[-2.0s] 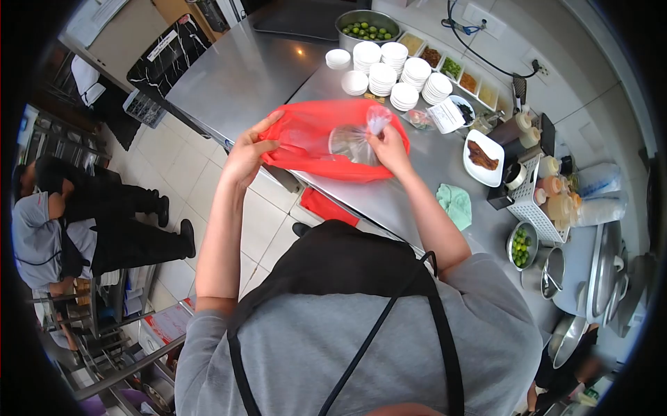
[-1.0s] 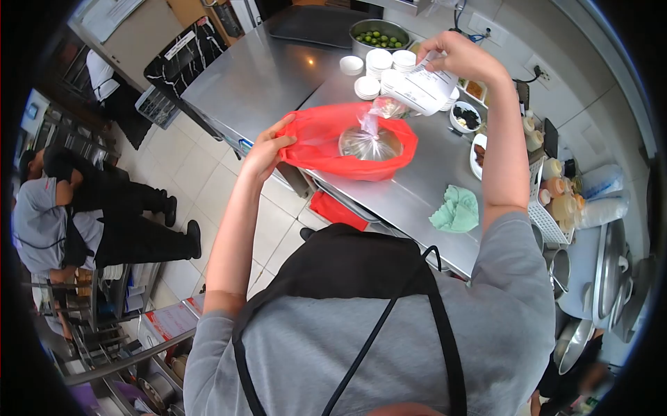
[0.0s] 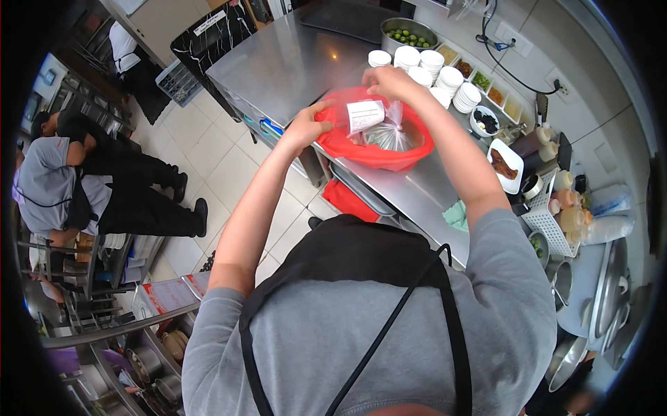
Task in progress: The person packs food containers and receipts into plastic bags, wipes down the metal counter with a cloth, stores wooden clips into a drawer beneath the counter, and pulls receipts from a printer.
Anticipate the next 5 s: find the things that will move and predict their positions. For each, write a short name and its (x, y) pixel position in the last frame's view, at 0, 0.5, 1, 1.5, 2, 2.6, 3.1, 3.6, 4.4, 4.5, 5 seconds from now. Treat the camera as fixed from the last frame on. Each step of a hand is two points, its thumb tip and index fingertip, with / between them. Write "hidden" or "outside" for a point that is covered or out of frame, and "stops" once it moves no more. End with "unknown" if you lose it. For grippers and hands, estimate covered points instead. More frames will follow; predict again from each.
red plastic bag: (373, 135) (377, 126) (385, 131) (322, 99) (272, 61) (248, 47) stops
round food container in knotted clear bag: (392, 135) (392, 135) (394, 137) (333, 99) (280, 58) (252, 43) stops
small clear bag with receipt: (364, 115) (364, 115) (373, 117) (306, 89) (256, 55) (235, 44) stops
green cloth: (455, 216) (455, 216) (455, 216) (468, 202) (355, 135) (352, 69) (370, 124) (478, 206) (442, 66) (424, 48) (409, 70)
left hand: (332, 126)/(335, 105) (368, 141)/(368, 135) (393, 165)/(390, 159) (340, 122)/(337, 118) (282, 75)/(280, 71) (257, 56)/(254, 52) (348, 38)/(347, 36) (396, 52)/(394, 51) (397, 48)/(399, 47) (405, 51)/(407, 49) (391, 55)/(396, 54)
right hand: (375, 93)/(372, 84) (416, 110)/(415, 103) (464, 166)/(466, 163) (465, 197)/(479, 190) (342, 140)/(351, 122) (340, 68)/(353, 59) (375, 142)/(378, 129) (486, 217)/(489, 211) (443, 74)/(443, 65) (421, 66)/(427, 52) (416, 81)/(414, 72)

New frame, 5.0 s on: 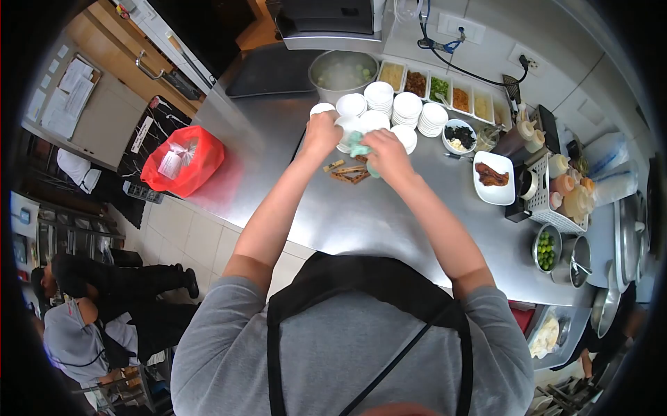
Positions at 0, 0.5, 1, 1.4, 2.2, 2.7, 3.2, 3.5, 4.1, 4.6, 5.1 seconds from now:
green cloth: (361, 148) (429, 182) (422, 135) (402, 130) (437, 171) (448, 180) (448, 180) (439, 171) (401, 211) (432, 205) (412, 172)
short stack of small white dishes: (322, 110) (322, 110) (322, 110) (323, 116) (351, 139) (403, 125) (403, 131) stops
bunch of wooden clips: (348, 172) (348, 172) (348, 172) (348, 172) (348, 172) (348, 172) (348, 172) (348, 172) (365, 166) (350, 164) (353, 171)
left hand: (333, 125)/(337, 118) (338, 108)/(335, 108) (314, 113)/(308, 113) (316, 122)/(315, 121) (348, 145)/(351, 140) (394, 134)/(392, 130) (398, 139)/(388, 129) (362, 155)/(362, 151) (366, 169)/(367, 158) (380, 184)/(378, 163) (365, 198)/(365, 179)
right hand: (373, 152)/(367, 143) (422, 197)/(430, 181) (426, 145)/(425, 136) (411, 129)/(406, 123) (425, 178)/(430, 164) (416, 134)/(418, 125) (419, 134)/(421, 126) (426, 186)/(428, 174) (403, 234)/(399, 222) (432, 218)/(438, 204) (413, 165)/(417, 151)

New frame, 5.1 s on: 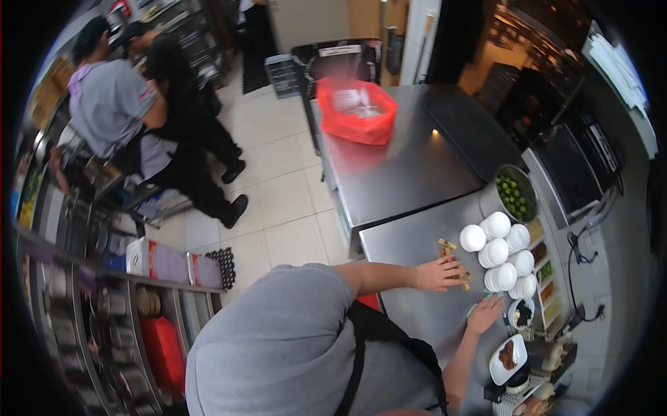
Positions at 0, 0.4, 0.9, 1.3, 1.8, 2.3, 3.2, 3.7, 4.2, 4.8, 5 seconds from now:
green cloth: (479, 304) (458, 321) (373, 259) (363, 237) (389, 337) (406, 356) (371, 216) (351, 233) (384, 198) (318, 222) (388, 184)
left hand: (446, 290)/(460, 281) (396, 303)/(403, 284) (285, 323)/(280, 312) (269, 354)/(265, 351) (264, 344)/(262, 342) (258, 347)/(255, 346) (250, 340)/(248, 339) (254, 343)/(252, 343) (256, 328)/(253, 327) (263, 330)/(261, 330) (263, 327)/(260, 326)
right hand: (485, 301)/(496, 295) (448, 327)/(462, 317) (368, 276)/(375, 259) (360, 245)/(368, 228) (383, 352)/(397, 334) (395, 369)/(409, 350) (379, 219)/(379, 209) (349, 228)/(359, 225) (383, 188)/(392, 180) (330, 213)/(326, 204) (393, 171)/(396, 166)

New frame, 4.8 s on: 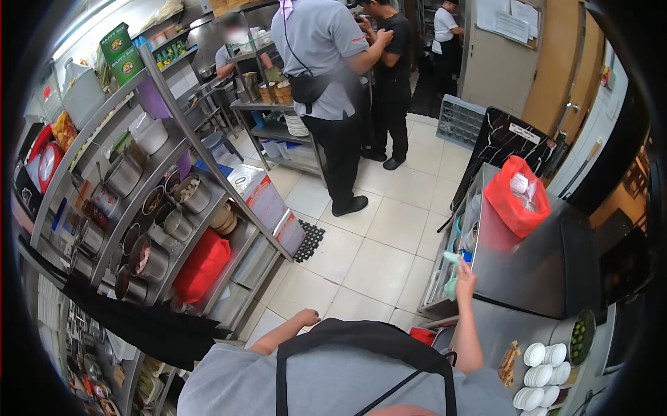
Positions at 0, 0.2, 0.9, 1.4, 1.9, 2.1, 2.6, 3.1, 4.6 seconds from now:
green cloth: (452, 270) (513, 274) (451, 269) (530, 282) (452, 268) (524, 263) (526, 272) (507, 273) (508, 267)
left hand: (320, 320)/(316, 318) (322, 317)/(319, 314) (336, 308)/(332, 305) (309, 314)/(303, 312) (373, 300)/(371, 296) (368, 302)/(367, 297) (322, 296)/(316, 294) (360, 298)/(358, 293) (394, 411)/(406, 410)
right hand: (462, 268)/(463, 259) (521, 265)/(524, 263) (466, 260)/(467, 253) (520, 274)/(528, 274) (467, 263)/(467, 261) (528, 264)/(532, 262) (529, 266)/(538, 265) (487, 265)/(506, 263) (495, 262)/(509, 261)

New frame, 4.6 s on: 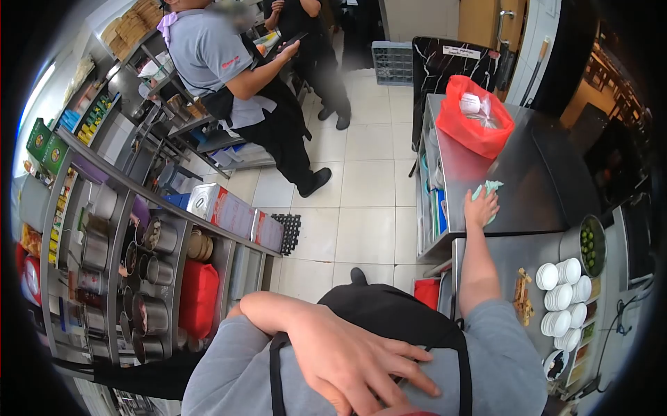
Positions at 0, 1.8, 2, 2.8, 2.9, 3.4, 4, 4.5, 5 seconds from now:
green cloth: (487, 194) (487, 193) (487, 193) (486, 193) (486, 193) (487, 195) (440, 217) (538, 232) (530, 229)
left hand: outside outside outside (388, 409)/(369, 397) (380, 408)/(359, 394) outside outside outside outside

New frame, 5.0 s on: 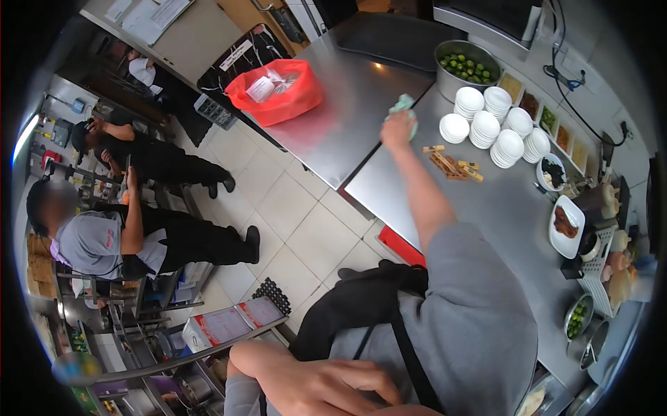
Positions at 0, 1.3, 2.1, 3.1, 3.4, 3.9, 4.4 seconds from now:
green cloth: (403, 112) (486, 247) (514, 241) stops
bunch of wooden clips: (453, 164) (453, 164) (453, 164) (453, 164) (453, 164) (453, 164) (440, 161)
right hand: (385, 124)/(395, 112) (489, 285)/(493, 275) (529, 245)/(532, 234) (629, 169)/(636, 174) (628, 164)/(637, 161) (503, 189)/(503, 176) (457, 188)/(457, 172)

